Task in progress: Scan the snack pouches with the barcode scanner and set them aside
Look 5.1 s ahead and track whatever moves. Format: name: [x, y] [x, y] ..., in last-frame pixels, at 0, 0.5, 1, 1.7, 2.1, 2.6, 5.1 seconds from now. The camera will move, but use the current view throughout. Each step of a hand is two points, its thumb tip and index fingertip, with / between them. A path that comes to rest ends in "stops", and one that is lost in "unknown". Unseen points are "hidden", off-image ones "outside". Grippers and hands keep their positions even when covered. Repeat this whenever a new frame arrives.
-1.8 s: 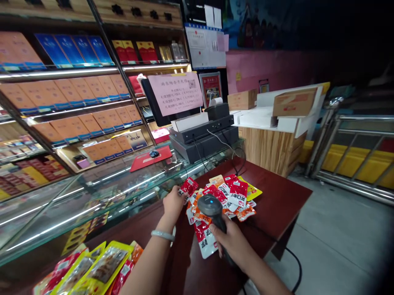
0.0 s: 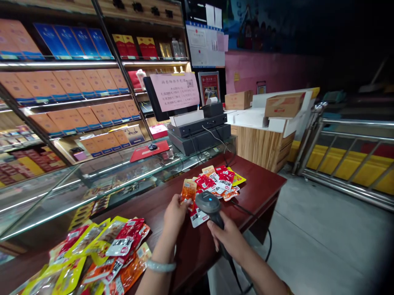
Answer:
gray handheld barcode scanner: [211, 207] [179, 219] [195, 216] [215, 212] [212, 212] [196, 217] hidden
orange snack pouch: [188, 193] [161, 220] [146, 229] [143, 233] stops
red and white snack pouch: hidden hidden hidden [198, 200] [196, 207] [184, 213] [147, 221]
left hand: [188, 199]/[184, 201] [168, 224]/[164, 228] [155, 222]/[150, 222] [198, 210]/[192, 207] [195, 213]/[190, 212] [181, 221]/[176, 223] [186, 197]/[179, 196]
right hand: [205, 220]/[208, 222] [173, 237]/[177, 234] unknown

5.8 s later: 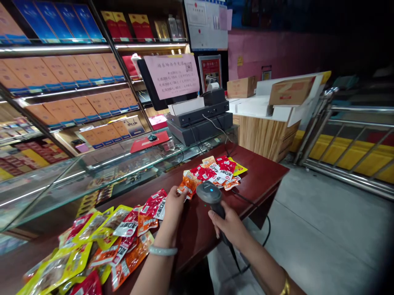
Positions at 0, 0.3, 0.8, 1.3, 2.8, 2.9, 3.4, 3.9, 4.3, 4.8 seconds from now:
gray handheld barcode scanner: [212, 197] [209, 194] [196, 204] [198, 205] [187, 212] [186, 212] [207, 197] [220, 193] [213, 197] [202, 205]
orange snack pouch: [188, 186] [183, 196] [171, 201] [145, 208] [140, 205] stops
red and white snack pouch: hidden hidden hidden [178, 198] hidden [157, 212] [147, 216] stops
red and white snack pouch: hidden hidden hidden hidden hidden hidden [195, 174] [202, 174] [187, 185] [186, 204]
left hand: [187, 189]/[182, 193] [182, 203]/[176, 206] [171, 210]/[167, 215] [145, 214]/[139, 217] unknown
right hand: [207, 210]/[212, 212] [205, 208]/[207, 209] [191, 221]/[197, 222] [193, 221]/[197, 221] [180, 229]/[187, 229] [180, 230]/[188, 229] [202, 210]/[206, 211] [216, 204]/[218, 206] [210, 209]/[213, 211] [198, 220]/[204, 221]

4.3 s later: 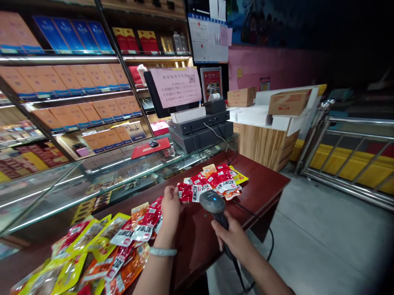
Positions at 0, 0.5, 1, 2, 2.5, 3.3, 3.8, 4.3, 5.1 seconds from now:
gray handheld barcode scanner: [214, 206] [203, 215] [205, 216] [189, 221] [217, 206] [192, 216] [174, 227] [202, 213] [238, 202]
red and white snack pouch: [188, 193] [186, 213] [185, 209] [125, 222] [128, 231] stops
red and white snack pouch: hidden hidden hidden hidden hidden [177, 211] [151, 218] [163, 209] [139, 203]
left hand: [176, 189]/[177, 189] [183, 207]/[180, 200] [185, 212]/[180, 206] [128, 218]/[116, 218] [201, 187]/[190, 193] [173, 218]/[167, 220] [145, 231]/[138, 235] [170, 208]/[161, 204] [224, 182]/[215, 183]
right hand: [211, 220]/[214, 222] [199, 231]/[205, 233] [199, 233]/[205, 232] [184, 241]/[189, 237] [212, 219]/[215, 220] [186, 234]/[192, 233] [169, 249]/[176, 247] [198, 229]/[201, 226] [233, 213]/[235, 216]

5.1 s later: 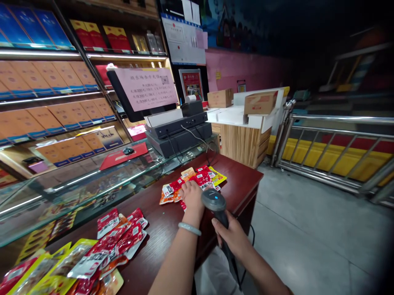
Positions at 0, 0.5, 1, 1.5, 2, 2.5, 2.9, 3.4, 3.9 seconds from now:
gray handheld barcode scanner: [215, 205] [211, 208] [190, 222] [165, 237] [199, 212] [208, 207] [198, 214] [167, 237] [183, 229]
red and white snack pouch: [187, 200] [186, 195] [150, 225] [102, 240] [92, 259] [92, 259] [92, 259] [92, 259] hidden
red and white snack pouch: hidden hidden [187, 210] [187, 210] [189, 201] [191, 193] [170, 212] [135, 238] [112, 234]
left hand: [203, 186]/[195, 187] [189, 201]/[182, 201] [154, 234]/[146, 234] [107, 243]/[94, 252] [186, 200]/[185, 193] [196, 203]/[201, 194] [163, 229]/[173, 219] [120, 272]/[133, 257] [118, 234]/[115, 224]

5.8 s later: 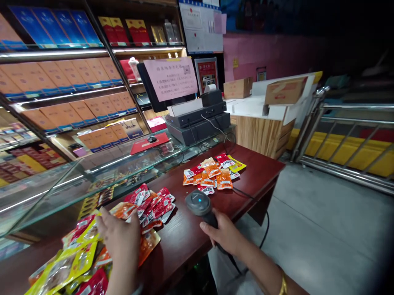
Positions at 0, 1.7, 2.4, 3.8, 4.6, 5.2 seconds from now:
gray handheld barcode scanner: [201, 207] [203, 206] [182, 205] [231, 188] [208, 194] [202, 201]
orange snack pouch: [123, 211] [129, 198] [129, 198] [129, 198] [129, 198] hidden
red and white snack pouch: [206, 188] [160, 205] [157, 206] hidden hidden hidden
orange snack pouch: hidden hidden hidden hidden [189, 191] [147, 200]
left hand: [136, 206]/[110, 205] [166, 207]/[166, 204] [155, 225]/[163, 222] [215, 171]/[204, 172] [189, 198]/[182, 196] [146, 209]/[135, 212]
right hand: [199, 224]/[205, 223] [200, 222]/[206, 222] [179, 221]/[182, 220] [228, 196]/[227, 199] [203, 207]/[208, 209] [198, 216]/[203, 217]

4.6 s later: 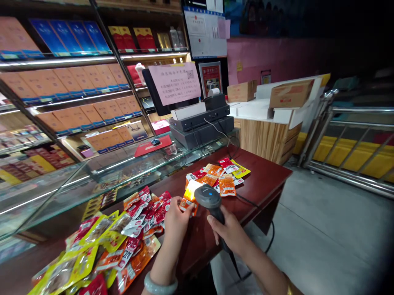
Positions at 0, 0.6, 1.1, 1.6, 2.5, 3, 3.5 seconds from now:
gray handheld barcode scanner: [210, 202] [203, 209] [219, 201] [241, 196] [194, 211] [189, 217] [209, 201]
orange snack pouch: [190, 197] [148, 205] [135, 205] [135, 205] [135, 205] hidden hidden
orange snack pouch: [227, 185] [227, 185] [227, 185] [227, 185] [176, 202] [128, 216] [124, 226]
left hand: [191, 204]/[183, 202] [147, 214]/[137, 216] [167, 197]/[157, 197] [221, 185]/[215, 178] [181, 210]/[174, 210] [135, 219]/[124, 225] [178, 184]/[171, 181]
right hand: [205, 215]/[210, 217] [199, 224]/[205, 225] [216, 215]/[218, 213] [237, 207]/[237, 207] [187, 229]/[193, 228] [183, 234]/[192, 233] [204, 214]/[206, 213]

